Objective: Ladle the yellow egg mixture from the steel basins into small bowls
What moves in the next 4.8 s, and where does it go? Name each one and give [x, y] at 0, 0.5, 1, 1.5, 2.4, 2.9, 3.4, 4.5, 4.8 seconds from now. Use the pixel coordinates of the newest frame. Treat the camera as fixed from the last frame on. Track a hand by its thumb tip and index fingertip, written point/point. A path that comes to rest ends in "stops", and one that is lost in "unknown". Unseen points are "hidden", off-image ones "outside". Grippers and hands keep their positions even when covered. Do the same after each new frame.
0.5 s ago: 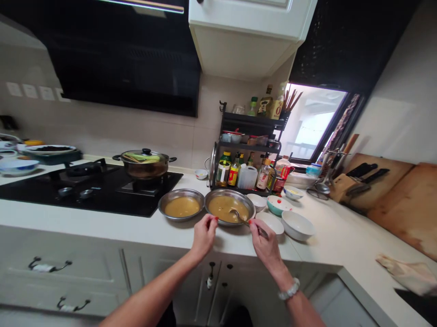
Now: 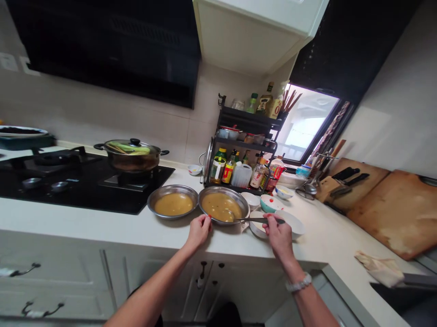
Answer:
long-handled steel ladle: [251, 220] [259, 215] [289, 223] [284, 225] [255, 216] [277, 219] [291, 231] [252, 217] [260, 217]
right hand: [268, 214]/[263, 216] [281, 213]/[278, 213] [316, 222]/[312, 223] [300, 240]/[295, 234] [274, 212]/[271, 214] [303, 218]/[300, 219] [315, 236]/[310, 235] [273, 215]/[270, 217] [280, 216]/[278, 217]

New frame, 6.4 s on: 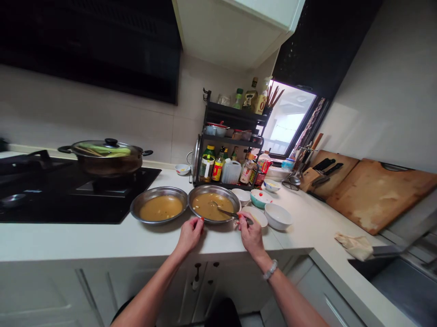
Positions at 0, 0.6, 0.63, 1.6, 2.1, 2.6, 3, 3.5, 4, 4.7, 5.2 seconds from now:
long-handled steel ladle: [229, 213] [246, 214] [246, 214] [283, 224] [260, 217] [229, 216] [241, 216] [262, 215] [282, 225] [226, 217] [237, 216]
right hand: [242, 215]/[238, 214] [266, 212]/[264, 213] [266, 212]/[264, 213] [306, 226]/[301, 226] [279, 228]/[273, 223] [244, 215]/[240, 215] [262, 213]/[260, 214] [286, 215]/[283, 216] [302, 230]/[298, 228] [240, 220]/[237, 218] [259, 213]/[257, 215]

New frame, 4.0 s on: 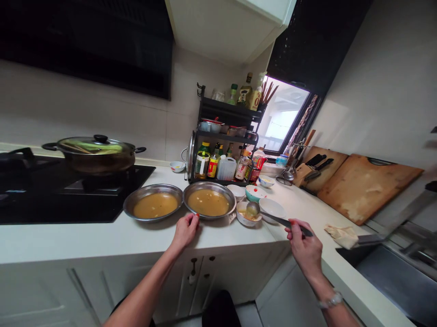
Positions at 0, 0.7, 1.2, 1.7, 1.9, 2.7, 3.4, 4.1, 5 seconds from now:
long-handled steel ladle: [274, 218] [221, 212] [232, 211] [249, 210] [262, 210] [257, 212] [227, 210] [249, 210] [269, 212]
right hand: [293, 223]/[289, 220] [235, 215]/[231, 213] [253, 208]/[251, 210] [269, 209]/[268, 210] [284, 211]/[283, 211] [272, 222]/[268, 217] [245, 204]/[245, 208] [270, 206]/[269, 208] [282, 225]/[278, 220]

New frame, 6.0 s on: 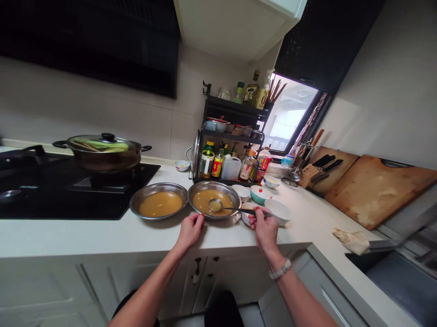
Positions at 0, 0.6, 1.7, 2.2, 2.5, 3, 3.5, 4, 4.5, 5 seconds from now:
long-handled steel ladle: [237, 209] [256, 209] [250, 211] [228, 208] [236, 209] [252, 210] [283, 218] [275, 213] [229, 213] [239, 210]
right hand: [255, 206]/[254, 208] [277, 208]/[276, 208] [266, 218]/[262, 214] [243, 206]/[241, 207] [255, 206]/[254, 208] [272, 209]/[271, 210] [306, 218]/[304, 219] [292, 228]/[287, 222] [244, 211]/[241, 211] [258, 206]/[258, 209]

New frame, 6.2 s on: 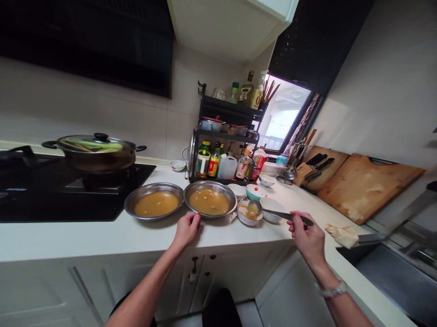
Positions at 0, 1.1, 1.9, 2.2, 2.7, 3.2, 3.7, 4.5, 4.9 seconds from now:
long-handled steel ladle: [276, 213] [236, 208] [268, 206] [278, 212] [268, 209] [236, 211] [245, 208] [275, 215] [244, 209]
right hand: [293, 213]/[291, 213] [255, 203]/[254, 206] [290, 205]/[289, 206] [298, 215]/[295, 214] [284, 222]/[280, 215] [250, 209]/[248, 208] [265, 205]/[265, 207] [289, 231]/[284, 224] [258, 223]/[252, 216]

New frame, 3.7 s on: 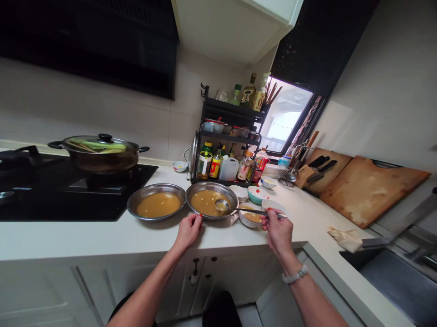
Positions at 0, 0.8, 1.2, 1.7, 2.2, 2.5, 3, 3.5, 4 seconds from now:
long-handled steel ladle: [247, 210] [277, 217] [246, 211] [238, 207] [245, 205] [246, 204] [259, 190] [254, 191] [240, 202]
right hand: [267, 208]/[267, 209] [292, 234]/[287, 227] [260, 225]/[254, 218] [246, 210]/[242, 208] [261, 202]/[260, 203] [264, 200]/[263, 201] [276, 188]/[275, 189] [262, 196]/[258, 193] [250, 201]/[247, 201]

